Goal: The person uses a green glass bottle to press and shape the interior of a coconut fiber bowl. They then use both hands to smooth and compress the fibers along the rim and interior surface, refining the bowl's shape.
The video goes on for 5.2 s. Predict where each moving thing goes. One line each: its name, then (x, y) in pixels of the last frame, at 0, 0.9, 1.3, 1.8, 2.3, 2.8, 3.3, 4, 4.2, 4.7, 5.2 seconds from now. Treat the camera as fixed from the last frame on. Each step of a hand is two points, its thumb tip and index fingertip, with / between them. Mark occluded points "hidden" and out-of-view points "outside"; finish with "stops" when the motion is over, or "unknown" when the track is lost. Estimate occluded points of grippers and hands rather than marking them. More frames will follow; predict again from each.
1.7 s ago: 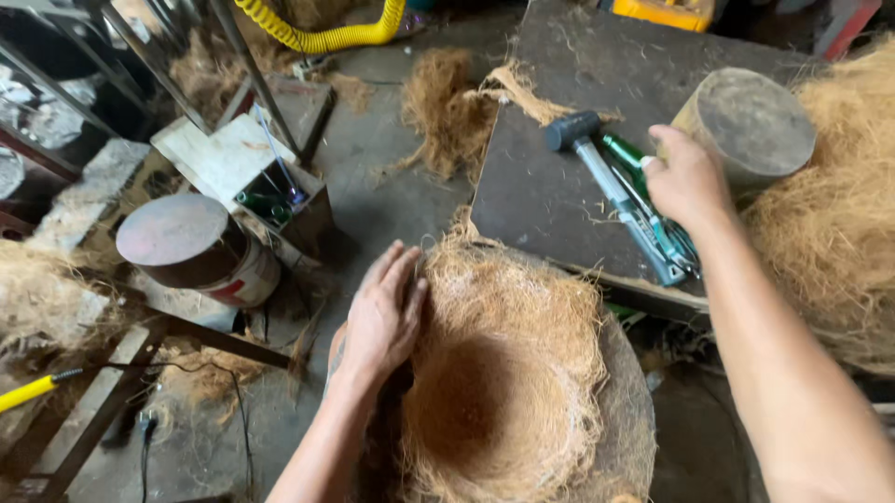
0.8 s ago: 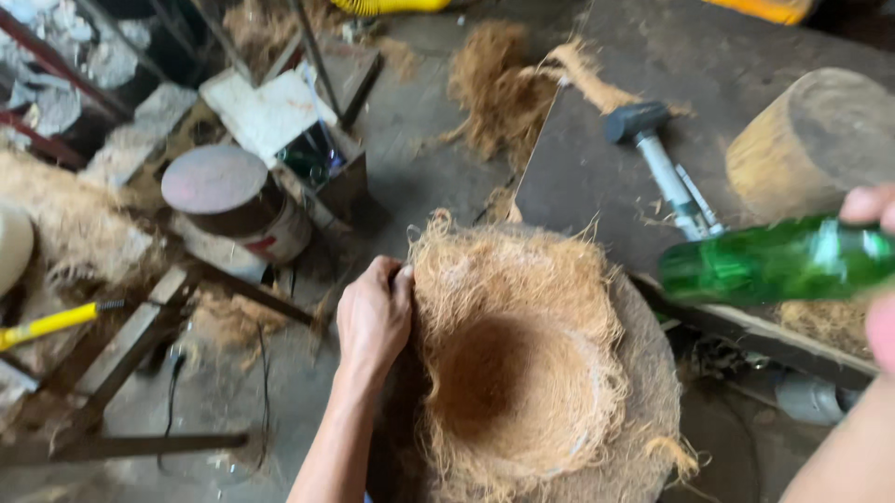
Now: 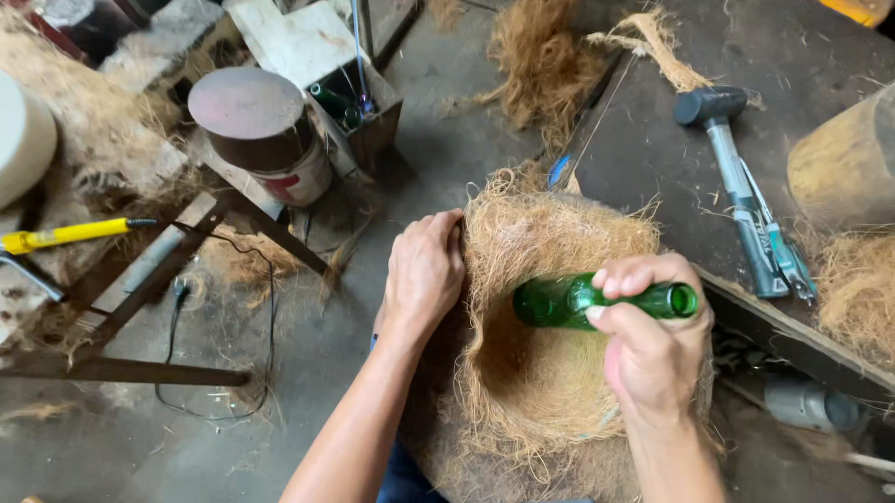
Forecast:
green glass bottle: (587, 300) (523, 320) (516, 356) (525, 369) (532, 367) (551, 342) (552, 352) (530, 389) (571, 412) (568, 415) (580, 414)
right hand: (590, 319)/(624, 300) (527, 330)/(543, 318) (520, 364)/(530, 357) (527, 406)/(537, 413) (534, 415)/(544, 426) (554, 358)/(577, 357) (565, 388)/(582, 386) (534, 454)/(546, 466) (592, 481)/(611, 481) (592, 481)/(612, 487) (613, 482)/(632, 483)

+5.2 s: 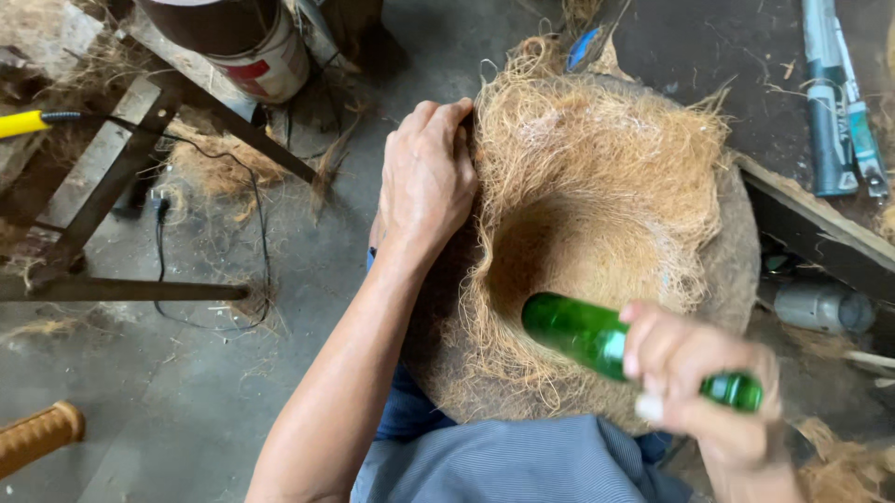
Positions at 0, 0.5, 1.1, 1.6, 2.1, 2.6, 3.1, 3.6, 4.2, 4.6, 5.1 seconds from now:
green glass bottle: (604, 341) (636, 347) (642, 301) (674, 292) (657, 275) (649, 249) (628, 224) (635, 220) (571, 253) (611, 227) (660, 246)
round gray mold board: (579, 254) (579, 255) (577, 259) (568, 253) (561, 251) (562, 258) (561, 255) (573, 260) (563, 269) stops
left hand: (456, 135)/(470, 111) (457, 133)/(469, 110) (462, 134)/(472, 112) (457, 134)/(464, 110) (453, 134)/(463, 108) (454, 135)/(465, 108) (450, 132)/(460, 103) (454, 151)/(466, 115) (449, 157)/(465, 119) (449, 155)/(465, 124) (453, 150)/(466, 126)
right hand: (639, 416)/(664, 419) (669, 414)/(701, 418) (679, 356)/(700, 353) (696, 326)/(737, 310) (671, 292)/(714, 278) (667, 251)/(715, 235) (644, 222)/(690, 212) (651, 216)/(702, 207) (589, 233)/(612, 227) (634, 238)/(678, 219) (682, 244)/(726, 237)

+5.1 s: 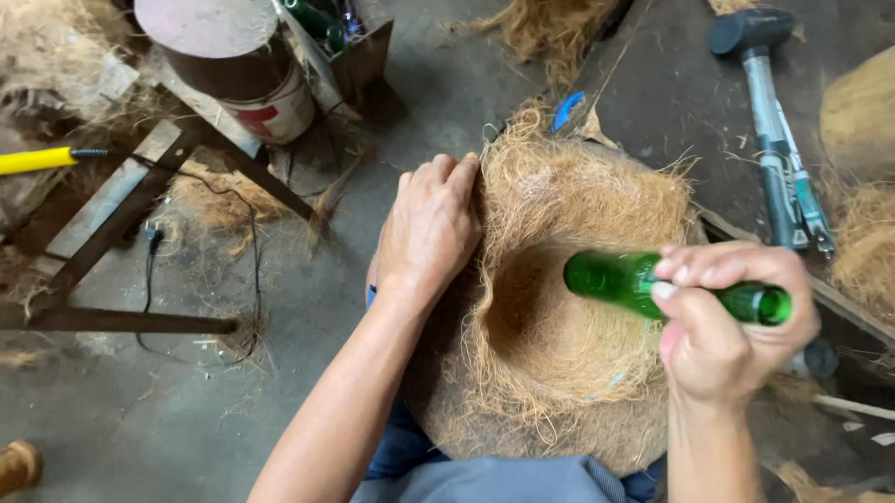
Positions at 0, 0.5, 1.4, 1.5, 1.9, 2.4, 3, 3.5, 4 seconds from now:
green glass bottle: (646, 285) (681, 281) (602, 251) (603, 267) (565, 333) (585, 376) (543, 384) (544, 343) (550, 362)
right hand: (664, 283)/(702, 279) (704, 277)/(753, 270) (620, 236)/(649, 229) (614, 250)/(636, 245) (585, 366)/(604, 369) (596, 422)/(609, 458) (545, 465)/(543, 489) (518, 409)/(542, 429) (548, 438)/(548, 446)

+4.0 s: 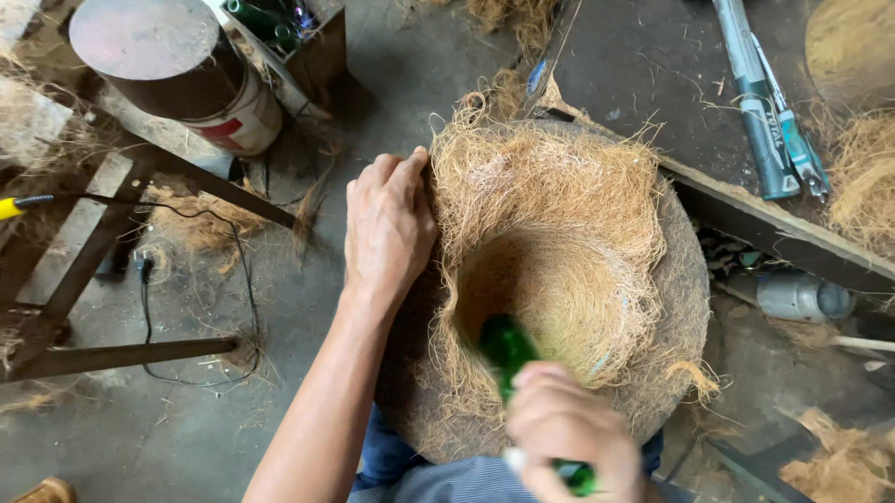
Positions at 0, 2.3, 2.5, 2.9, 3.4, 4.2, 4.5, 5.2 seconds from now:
green glass bottle: (515, 361) hidden outside (871, 53) (848, 70) stops
left hand: (418, 177)/(427, 150) (428, 196)/(418, 143) (489, 240)/(485, 178) (804, 207)/(839, 141) (739, 289)/(773, 275) (751, 372)/(741, 264) outside/(892, 372) (370, 271)/(374, 218)

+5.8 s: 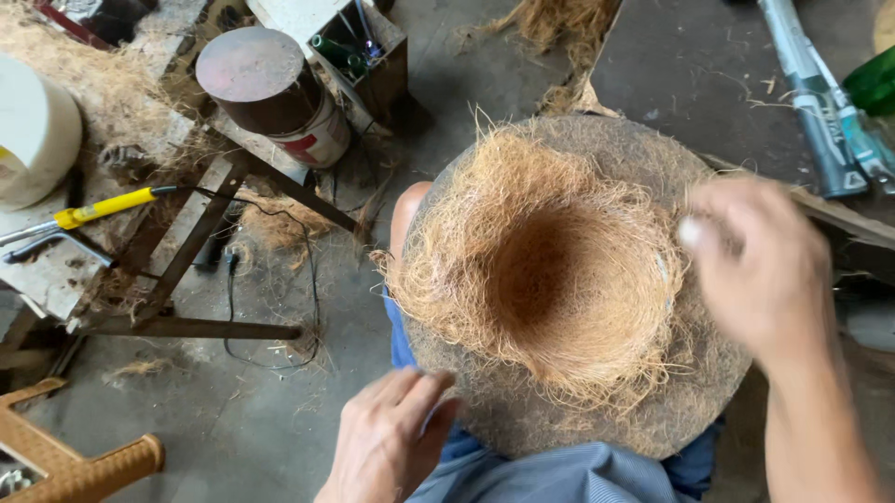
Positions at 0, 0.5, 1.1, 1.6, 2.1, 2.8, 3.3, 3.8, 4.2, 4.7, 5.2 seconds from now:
coconut fiber bowl: (538, 268) (541, 256) (540, 254) (540, 255) (538, 253) (537, 251) (542, 248) (537, 248) stops
left hand: (456, 399)/(452, 381) (530, 344)/(497, 356) (525, 341)/(511, 347) (530, 329)/(510, 336) (516, 393)/(532, 370) (495, 374)/(521, 341) (483, 357)/(504, 341) (528, 375)/(539, 346) (531, 379)/(537, 348) (542, 418)/(562, 384) (547, 415)/(571, 378)
right hand: (685, 237)/(683, 205) (579, 389)/(578, 375) (556, 393)/(554, 357) (555, 354)/(557, 362) (553, 351)/(567, 369) (554, 350)/(569, 370) (556, 354)/(566, 371) (580, 395)/(569, 348) (581, 362)/(568, 350) (583, 356)/(570, 346) (596, 368)/(591, 348)

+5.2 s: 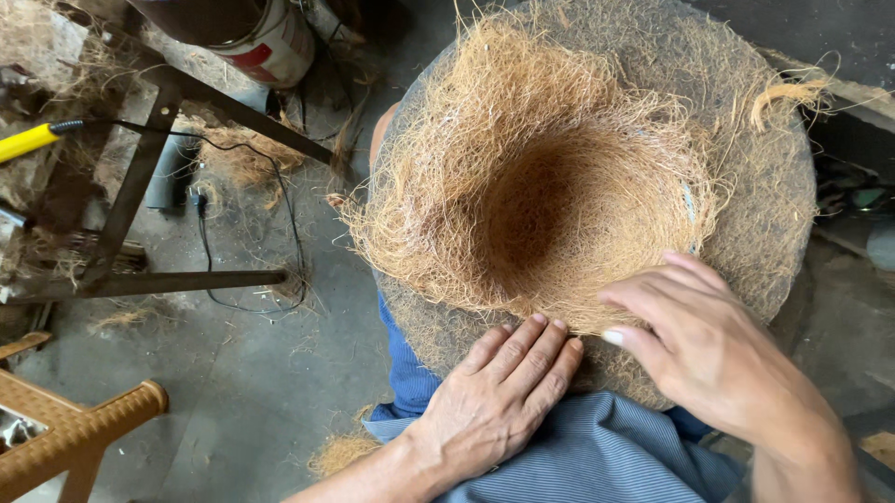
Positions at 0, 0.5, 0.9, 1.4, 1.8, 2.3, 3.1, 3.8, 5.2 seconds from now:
left hand: (550, 389)/(578, 346) (547, 384)/(577, 340) (560, 374)/(579, 328) (551, 370)/(558, 351) (517, 349)/(543, 312) (515, 329)/(536, 299) (514, 323)/(533, 302) (515, 314)/(529, 300) (513, 346)/(540, 307)
right hand: (609, 335)/(603, 309) (637, 333)/(624, 324) (625, 310)/(626, 312) (584, 352)/(565, 327) (582, 340)/(566, 322) (580, 341)/(562, 322) (580, 332)/(560, 312) (589, 335)/(551, 320) (587, 337)/(554, 318)

